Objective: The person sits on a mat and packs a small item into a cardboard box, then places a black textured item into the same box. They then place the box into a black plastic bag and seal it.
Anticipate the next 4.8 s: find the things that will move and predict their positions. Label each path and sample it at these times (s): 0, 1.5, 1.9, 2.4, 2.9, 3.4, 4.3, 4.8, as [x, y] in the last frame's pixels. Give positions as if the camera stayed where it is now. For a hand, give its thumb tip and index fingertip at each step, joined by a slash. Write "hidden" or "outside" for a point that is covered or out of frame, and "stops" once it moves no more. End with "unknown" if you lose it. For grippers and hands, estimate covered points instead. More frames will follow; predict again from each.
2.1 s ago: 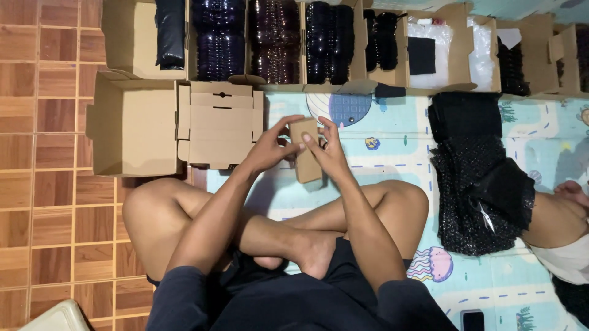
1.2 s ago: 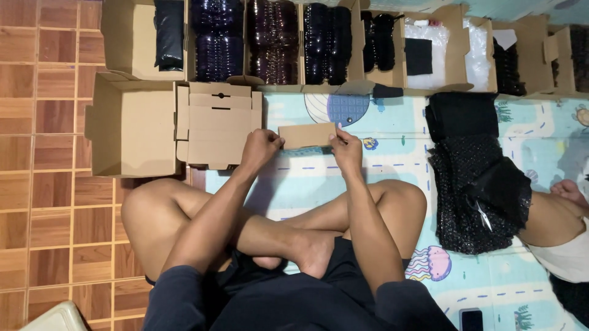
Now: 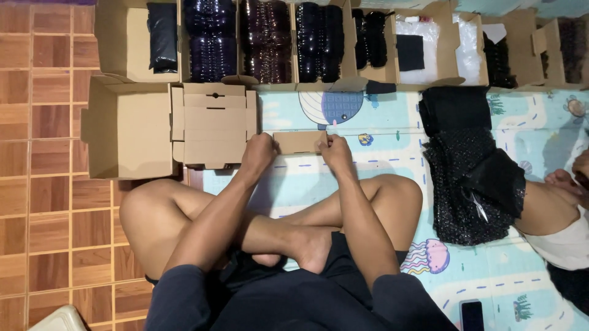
small brown cardboard box: [299, 143] [300, 154] [300, 154] [300, 154] [300, 154] [300, 154] [300, 154] [313, 155]
black bubble wrap sheet: [498, 182] [573, 198] [523, 185] [494, 165] [508, 162] [411, 161] [331, 110] [301, 100]
black-handled scissors: [480, 209] [480, 209] [480, 209] [483, 214] [549, 203] [501, 187] [482, 180] [482, 180]
left hand: [274, 152]/[275, 149] [561, 209]/[570, 212] [504, 209]/[513, 198] [486, 172]/[477, 171] [490, 166]/[494, 168] [388, 148]/[388, 150] [317, 101]/[307, 93] [295, 90]/[276, 97]
right hand: [320, 144]/[327, 141] [496, 193]/[501, 190] [480, 222]/[482, 224] [496, 216]/[504, 219] [558, 210]/[549, 207] [508, 189]/[493, 191] [400, 143]/[398, 148] [334, 164]/[331, 140]

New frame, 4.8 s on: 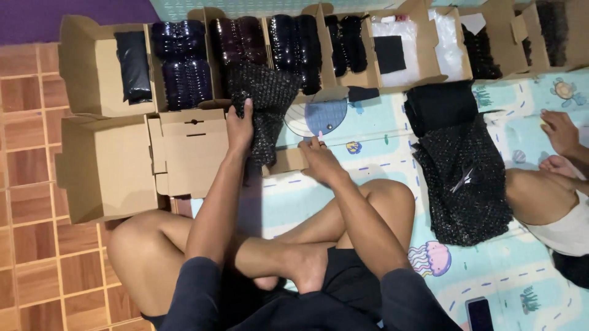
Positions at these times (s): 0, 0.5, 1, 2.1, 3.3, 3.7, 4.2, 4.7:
small brown cardboard box: [288, 161] [288, 179] [290, 180] [283, 158] [290, 159] stops
black bubble wrap sheet: [264, 106] [272, 107] [276, 111] [268, 111] [271, 112] [275, 111] stops
left hand: [252, 98]/[236, 106] [262, 101]/[257, 96] [266, 120]/[258, 92] [268, 172]/[266, 158] [269, 167]/[267, 148] [273, 161]/[270, 151] stops
right hand: [305, 172]/[300, 146] [306, 195]/[304, 162] [316, 190]/[304, 164] [292, 177]/[290, 148] [297, 154]/[302, 142] [297, 154]/[306, 140] [296, 158]/[293, 159] [296, 158]/[293, 161]

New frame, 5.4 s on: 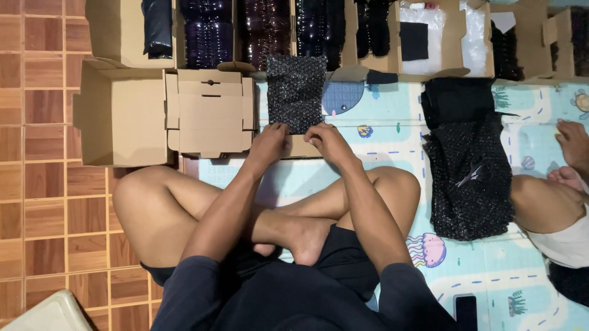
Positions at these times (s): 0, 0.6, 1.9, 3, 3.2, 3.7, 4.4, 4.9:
black bubble wrap sheet: [296, 95] [296, 94] [296, 108] [300, 110] [296, 107] [294, 109] [291, 97] [293, 99]
left hand: [285, 146]/[286, 134] [288, 148]/[285, 137] [287, 147]/[286, 135] [298, 155]/[306, 145] [303, 156]/[306, 147] [312, 159]/[308, 147] [313, 159]/[310, 149] [301, 153]/[305, 142]
right hand: [311, 142]/[307, 143] [311, 142]/[308, 141] [310, 141]/[308, 140] [313, 129]/[303, 116] [304, 125]/[302, 105] [302, 104]/[301, 91] [294, 67]/[290, 57] [321, 156]/[318, 137]

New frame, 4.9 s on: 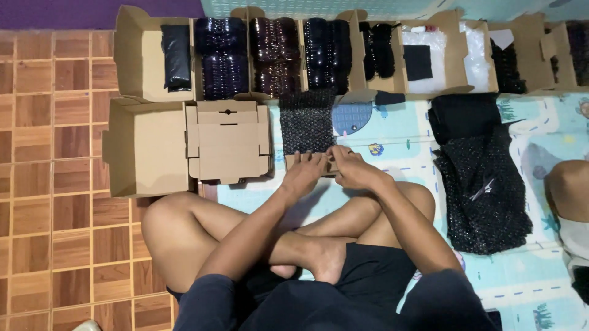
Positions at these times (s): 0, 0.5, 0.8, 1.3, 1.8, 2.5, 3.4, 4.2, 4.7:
small brown cardboard box: [313, 165] [322, 162] [323, 163] [323, 159] [325, 158] hidden hidden hidden hidden
black bubble wrap sheet: [307, 122] [312, 130] [311, 130] [313, 130] [317, 136] [317, 160] [317, 157] [318, 144] [318, 144]
left hand: [316, 174]/[320, 163] [315, 171]/[324, 156] [310, 174]/[323, 157] [315, 170]/[316, 150] [300, 174]/[306, 152] [297, 166]/[298, 160] [292, 160]/[292, 160] [309, 178]/[305, 162] [287, 168]/[295, 151]
right hand: [337, 176]/[332, 159] [330, 173]/[327, 157] [333, 170]/[326, 155] [336, 169]/[331, 148] [336, 166]/[333, 153] [336, 161]/[332, 157] [339, 161]/[338, 159] [336, 179]/[332, 162] [340, 172]/[330, 153]

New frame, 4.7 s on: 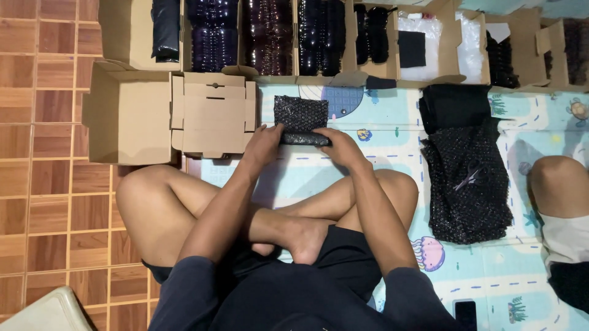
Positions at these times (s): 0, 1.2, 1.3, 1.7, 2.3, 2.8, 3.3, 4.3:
black bubble wrap sheet: [302, 122] [304, 132] [304, 132] [301, 133] [300, 133] [300, 136] [312, 139] [313, 141]
left hand: [271, 147]/[280, 130] [277, 143]/[275, 126] [276, 144]/[279, 119] [278, 145]/[288, 131] [279, 153]/[287, 135] [281, 155]/[286, 136] [304, 140]/[304, 138] [305, 138]/[306, 137]
right hand: [321, 150]/[313, 132] [321, 139]/[330, 121] [321, 138]/[325, 118] [317, 140]/[310, 136] [315, 152]/[310, 135] [315, 146]/[311, 140] [383, 116]/[391, 104] [459, 108]/[466, 109]

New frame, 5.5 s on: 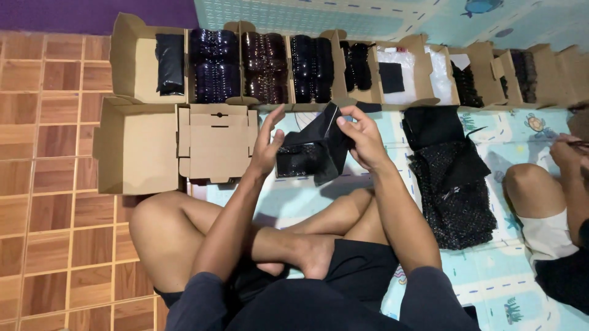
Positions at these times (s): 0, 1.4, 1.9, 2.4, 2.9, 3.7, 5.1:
black plastic mailer bag: [324, 140] [214, 137] [210, 133] [213, 137] [226, 137] stops
left hand: [282, 128]/[283, 106] [183, 133]/[143, 139] [207, 137]/[209, 132] [208, 137]/[209, 139] [220, 137]/[211, 142] [294, 190]/[300, 163] [299, 168]/[296, 176]
right hand: [341, 118]/[338, 113] [299, 166]/[296, 163] [231, 169]/[232, 162] [243, 142]/[243, 139] [294, 133]/[293, 129] [310, 183]/[306, 158] [310, 172]/[308, 158]

